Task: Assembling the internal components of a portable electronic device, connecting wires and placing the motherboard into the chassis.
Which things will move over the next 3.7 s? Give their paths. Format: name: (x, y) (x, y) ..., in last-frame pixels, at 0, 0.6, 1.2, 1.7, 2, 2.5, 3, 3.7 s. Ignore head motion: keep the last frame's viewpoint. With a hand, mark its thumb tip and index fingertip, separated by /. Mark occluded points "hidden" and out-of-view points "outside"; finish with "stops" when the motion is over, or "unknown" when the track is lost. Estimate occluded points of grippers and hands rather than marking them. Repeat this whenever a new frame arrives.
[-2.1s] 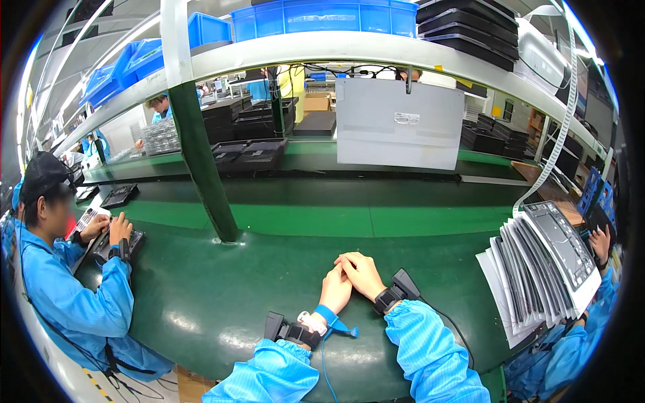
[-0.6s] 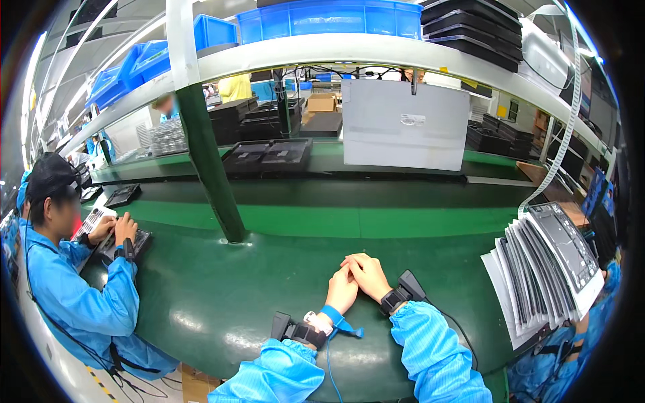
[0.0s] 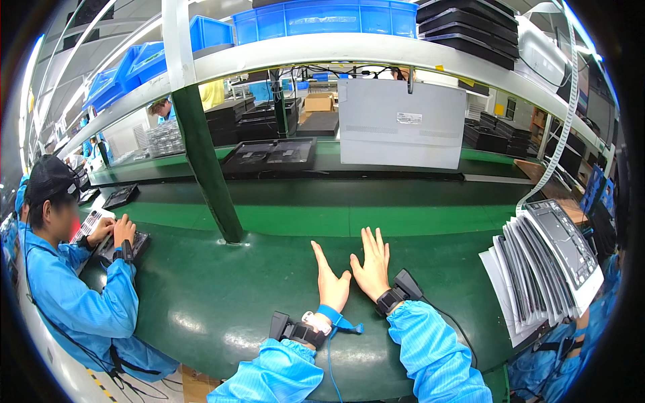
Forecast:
left hand: (347, 273)/(309, 240) (357, 266)/(329, 239) (361, 272)/(347, 242) (345, 267)/(343, 241) (366, 279)/(361, 245) (367, 271)/(376, 241) (379, 279)/(373, 241) (381, 275)/(370, 240)
right hand: (351, 257)/(363, 229) (336, 270)/(340, 239) (357, 258)/(335, 235) (355, 256)/(336, 234) (366, 255)/(346, 235) (355, 266)/(336, 241) (324, 274)/(337, 240) (331, 273)/(330, 242)

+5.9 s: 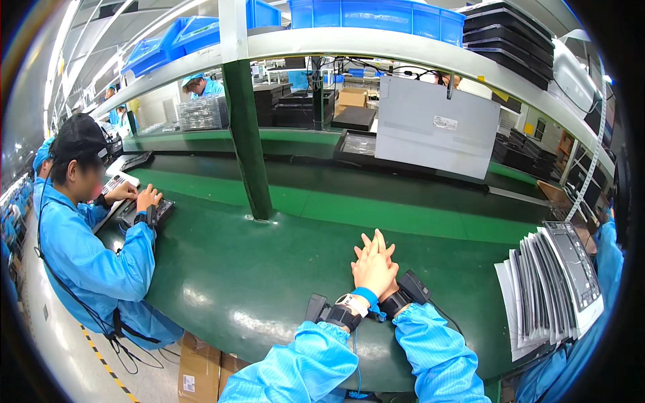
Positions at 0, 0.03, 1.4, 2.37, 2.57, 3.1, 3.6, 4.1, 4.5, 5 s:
right hand: (382, 247)/(374, 231) (382, 247)/(374, 231) (364, 256)/(361, 235) (377, 257)/(369, 239) (374, 258)/(368, 242) (363, 261)/(358, 245) (353, 266)/(356, 249) (371, 260)/(360, 245) (371, 259)/(359, 246) (353, 267)/(355, 250)

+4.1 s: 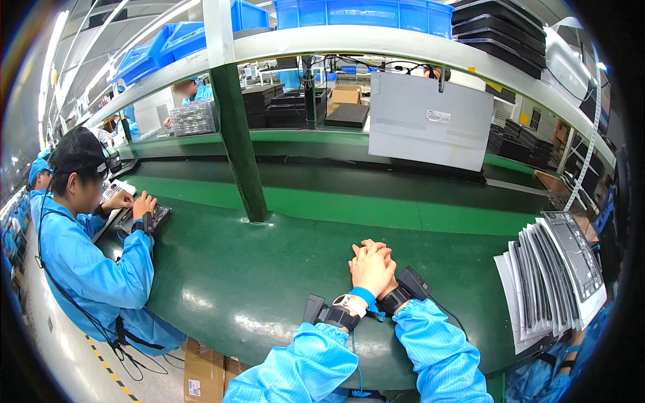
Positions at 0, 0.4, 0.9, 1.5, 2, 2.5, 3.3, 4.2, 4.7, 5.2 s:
right hand: (369, 258)/(358, 243) (369, 256)/(356, 244) (351, 265)/(353, 248) (376, 253)/(360, 241) (368, 257)/(356, 243) (362, 260)/(355, 243) (355, 263)/(354, 247) (375, 253)/(359, 241) (361, 260)/(356, 244) (353, 263)/(350, 247)

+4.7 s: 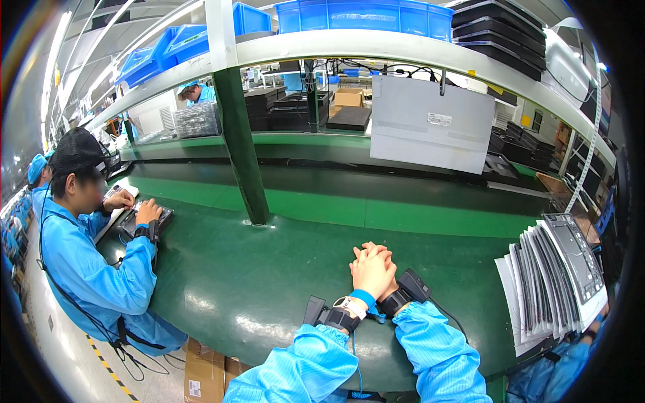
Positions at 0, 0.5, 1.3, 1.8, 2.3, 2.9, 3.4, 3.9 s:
left hand: (390, 263)/(388, 254) (388, 263)/(387, 253) (389, 262)/(388, 254) (388, 263)/(387, 254) (388, 263)/(388, 254) (390, 263)/(389, 255) (388, 264)/(387, 256) (372, 254)/(367, 228)
right hand: (362, 262)/(357, 246) (355, 265)/(352, 250) (366, 261)/(356, 246) (365, 261)/(358, 247) (362, 262)/(357, 245) (373, 259)/(358, 245) (363, 262)/(355, 246) (341, 264)/(351, 236)

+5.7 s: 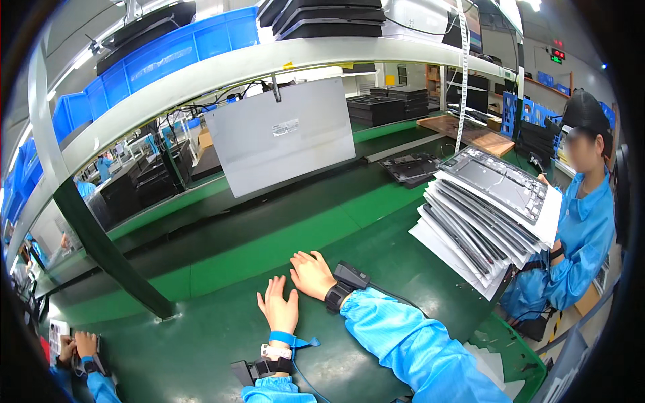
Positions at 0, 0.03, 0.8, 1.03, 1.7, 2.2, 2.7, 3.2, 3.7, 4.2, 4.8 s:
gray tablet chassis: (413, 167) (413, 167) (413, 167) (413, 167) (413, 167) (392, 164) (390, 167) (376, 169) (314, 250) (303, 338) (298, 379)
motherboard: hidden hidden hidden hidden (389, 164) (389, 164) (389, 164) (374, 168) (312, 236) (287, 311) (281, 354)
left hand: (294, 292)/(282, 277) (295, 292)/(286, 279) (297, 294)/(291, 282) (296, 294)/(291, 283) (298, 302)/(293, 286) (297, 304)/(293, 287) (299, 304)/(294, 288) (295, 301)/(285, 282) (284, 280)/(285, 271) (246, 361)/(250, 336) (235, 400)/(233, 377)
right hand: (292, 271)/(294, 262) (292, 271)/(294, 262) (291, 272)/(293, 262) (307, 256)/(306, 248) (388, 204)/(378, 185) (382, 197)/(378, 193) (383, 199)/(383, 197) (366, 199)/(359, 189) (318, 302)/(295, 286) (371, 310)/(362, 299) (373, 349)/(361, 348)

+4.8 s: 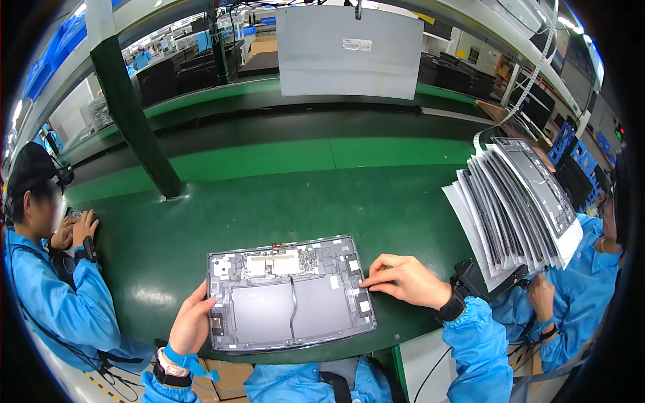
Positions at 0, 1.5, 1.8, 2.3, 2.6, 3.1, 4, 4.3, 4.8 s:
motherboard: (280, 263) (285, 268) (286, 267) (280, 263) (292, 276) (305, 287) (308, 285) (307, 285) (304, 289)
left hand: (215, 301)/(221, 276) (289, 279)/(283, 253) (289, 278)/(280, 251) (279, 270)/(269, 257) (297, 266)/(287, 251) (309, 281)/(295, 267) (315, 279)/(302, 261) (312, 280)/(300, 262) (321, 272)/(308, 250)
right hand: (374, 290)/(363, 283) (338, 265)/(337, 259) (340, 261)/(338, 257) (343, 261)/(338, 263) (338, 264)/(335, 267) (336, 268)/(332, 268) (337, 264)/(335, 263) (337, 265)/(334, 265) (333, 270)/(333, 269)

